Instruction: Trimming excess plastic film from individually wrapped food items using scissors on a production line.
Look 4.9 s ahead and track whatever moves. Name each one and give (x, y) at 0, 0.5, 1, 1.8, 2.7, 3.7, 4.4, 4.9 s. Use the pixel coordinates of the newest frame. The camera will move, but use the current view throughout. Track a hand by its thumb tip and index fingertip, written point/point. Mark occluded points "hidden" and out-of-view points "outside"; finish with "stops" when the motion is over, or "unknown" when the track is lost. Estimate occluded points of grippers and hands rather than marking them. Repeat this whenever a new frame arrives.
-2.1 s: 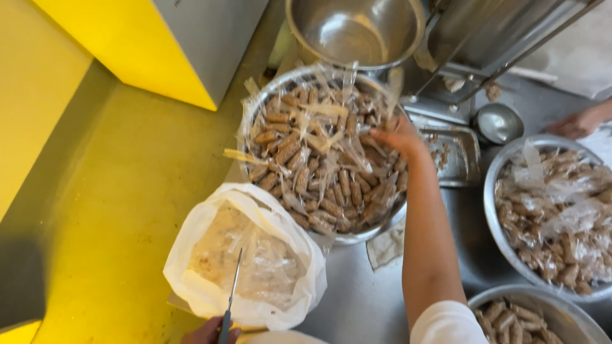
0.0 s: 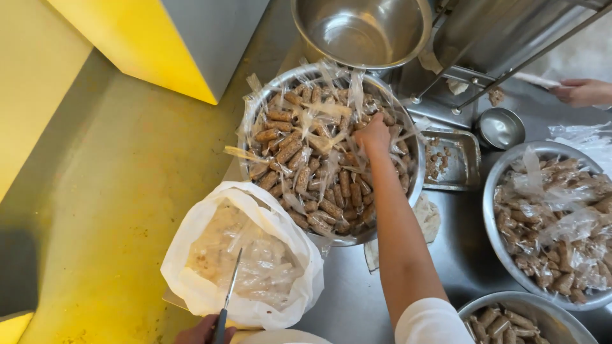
grey-handled scissors: (225, 306) (218, 318) (220, 327) (206, 334) (203, 327) (208, 334) (208, 331) outside
handful of wrapped sausages: (368, 126) (400, 163) (290, 277) (264, 287) (258, 293) (265, 285) (261, 291) (285, 277)
left hand: (236, 328)/(225, 322) outside/(219, 317) outside outside outside outside outside outside
right hand: (365, 138)/(376, 121) (406, 158)/(401, 142) (274, 300)/(282, 265) (259, 312)/(264, 277) (265, 311)/(258, 285) (265, 304)/(266, 276) (248, 316)/(253, 283) (285, 267)/(286, 252)

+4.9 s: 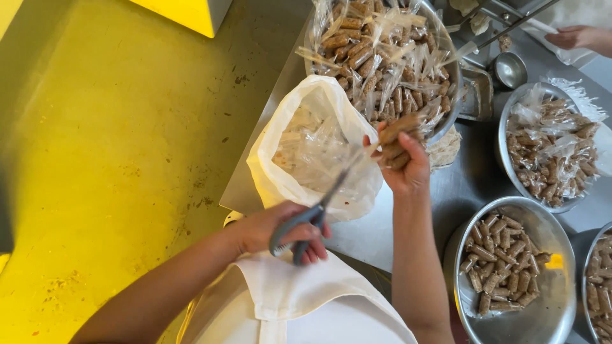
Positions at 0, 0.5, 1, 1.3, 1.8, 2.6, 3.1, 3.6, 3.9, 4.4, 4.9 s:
grey-handled scissors: (321, 205) (341, 208) (342, 204) (338, 207) (332, 207) (342, 206) (319, 200) (316, 173) (330, 107) (315, 138) (314, 157)
handful of wrapped sausages: (397, 143) (392, 146) (388, 152) (391, 151) (398, 148) (389, 159) (435, 187) hidden hidden hidden hidden
left hand: (323, 232)/(326, 239) (344, 234)/(342, 244) (347, 225)/(345, 237) (341, 230)/(340, 241) (338, 228)/(333, 235) (342, 232)/(340, 239) (323, 220)/(320, 229) (315, 205)/(315, 186) (324, 127)/(321, 107) (302, 162)/(303, 136) (312, 179)/(308, 148)
right hand: (401, 132)/(397, 123) (397, 138)/(398, 127) (400, 145)/(398, 133) (402, 144)/(401, 135) (412, 140)/(409, 134) (395, 152)/(399, 145) (447, 182)/(449, 181) (431, 191)/(433, 187) (305, 211)/(309, 214) (353, 176)/(350, 163) (384, 119)/(387, 113)

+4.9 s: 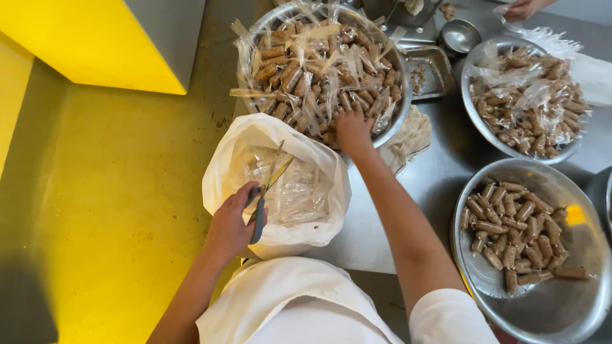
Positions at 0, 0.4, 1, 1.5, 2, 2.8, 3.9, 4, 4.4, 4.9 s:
grey-handled scissors: (263, 191) (268, 191) (260, 199) (271, 205) (285, 214) (273, 201) (267, 230) (269, 232) (267, 240) (269, 241)
handful of wrapped sausages: hidden (362, 99) (381, 80) (373, 88) (396, 56) (364, 75) (319, 177) (317, 181) (318, 179) (310, 188)
left hand: (266, 212)/(255, 184) (272, 213)/(262, 187) (260, 221)/(252, 192) (265, 226)/(261, 195) (267, 243)/(275, 205) (287, 221)/(272, 212) (268, 254)/(264, 253) (267, 256)/(263, 254) (265, 265)/(260, 263) (267, 264)/(263, 263)
right hand: (342, 126)/(344, 119) (353, 115)/(357, 105) (376, 95)/(373, 83) (369, 100)/(371, 80) (379, 70)/(381, 62) (355, 87)/(360, 71) (318, 199)/(316, 173) (317, 201)/(314, 177) (324, 197)/(323, 175) (319, 193)/(314, 181)

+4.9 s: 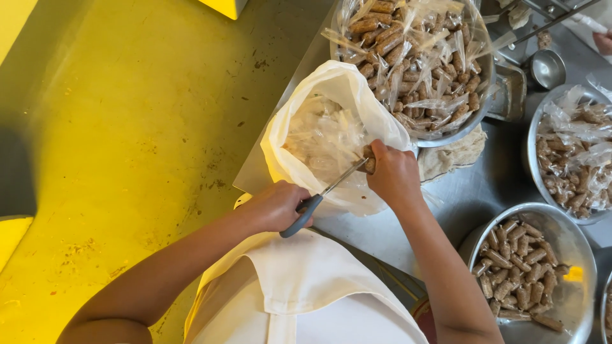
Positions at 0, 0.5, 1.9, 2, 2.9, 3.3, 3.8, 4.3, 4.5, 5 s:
grey-handled scissors: (320, 196) (317, 191) (352, 208) (356, 211) (355, 202) (352, 201) (346, 201) stops
handful of wrapped sausages: (368, 161) (358, 167) (422, 136) (422, 136) (413, 146) (403, 150) (396, 156) (393, 160) (392, 163) (399, 172)
left hand: (313, 217)/(306, 215) (315, 216)/(312, 218) (356, 228)/(354, 241) (359, 235)/(357, 248) (357, 222)/(358, 237) (354, 220)/(355, 234) (348, 228)/(343, 232) (344, 230)/(337, 235) (344, 227)/(337, 232) (342, 224)/(341, 235)
right hand: (375, 168)/(376, 155) (370, 181)/(368, 163) (422, 132)/(423, 123) (419, 133)/(423, 123) (417, 144)/(416, 135) (409, 146)/(405, 135) (402, 151)/(397, 142) (397, 159)/(395, 148) (396, 163)/(393, 149) (410, 179)/(401, 158)

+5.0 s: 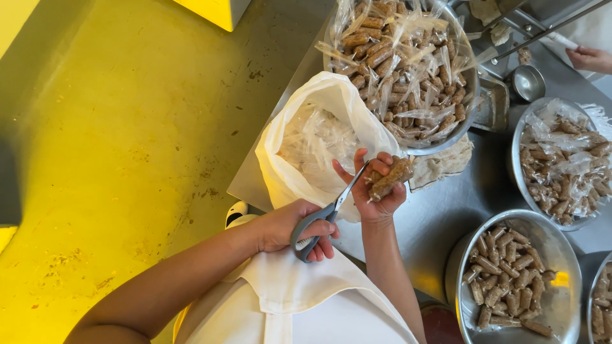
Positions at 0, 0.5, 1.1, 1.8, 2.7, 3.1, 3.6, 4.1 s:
grey-handled scissors: (335, 206) (333, 202) (349, 197) (310, 195) (322, 138) (311, 142) (301, 170) (295, 147)
white plastic bag of film scraps: (323, 145) (323, 145) (323, 145) (323, 145) (337, 161) (340, 150) (352, 160) (352, 160)
large steel bowl of untrimmed wrapped sausages: (401, 71) (401, 71) (401, 71) (401, 71) (401, 71) (401, 71) (394, 70) (407, 107)
handful of wrapped sausages: (389, 178) (403, 185) (395, 170) hidden hidden hidden hidden hidden
left hand: (335, 228)/(334, 239) (326, 225)/(331, 238) (345, 222)/(352, 230) (308, 212)/(309, 220) (313, 153)/(303, 155) (298, 155)/(288, 151) (287, 189)/(288, 167) (284, 171)/(285, 140)
right hand: (400, 184)/(392, 164) (416, 189)/(407, 169) (407, 171)/(400, 157) (454, 222)/(453, 216) (333, 224)/(319, 226) (383, 174)/(380, 160) (421, 146)/(415, 151) (451, 178)/(445, 185)

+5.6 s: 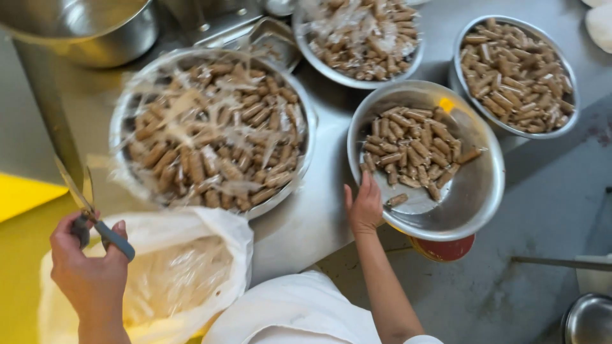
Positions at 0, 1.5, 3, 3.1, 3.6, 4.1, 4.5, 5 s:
grey-handled scissors: (92, 216) (119, 180) (151, 152) (163, 168) (142, 244) (175, 275) (183, 282) (221, 267)
white plastic bag of film scraps: (153, 277) (153, 277) (181, 235) (186, 235) (169, 239) stops
large steel bowl of untrimmed wrapped sausages: (214, 134) (217, 137) (311, 157) stops
steel bowl partly filled with trimmed sausages: (427, 160) (450, 123) stops
handful of wrapped sausages: hidden hidden hidden hidden hidden (316, 169) (364, 147) (386, 145)
left hand: (119, 227)/(77, 215) (132, 188)/(116, 175) (149, 180)/(132, 151) (159, 197)/(147, 169) (136, 279)/(131, 243) (156, 309)/(162, 267) (164, 319)/(174, 276) (202, 302)/(212, 261)
right hand: (349, 185)/(362, 175) (301, 154)/(306, 152) (246, 297)/(249, 292) (234, 284)/(230, 276) (217, 214)/(211, 201) (311, 175)/(326, 169) (349, 163)/(354, 139) (377, 160)/(377, 148)

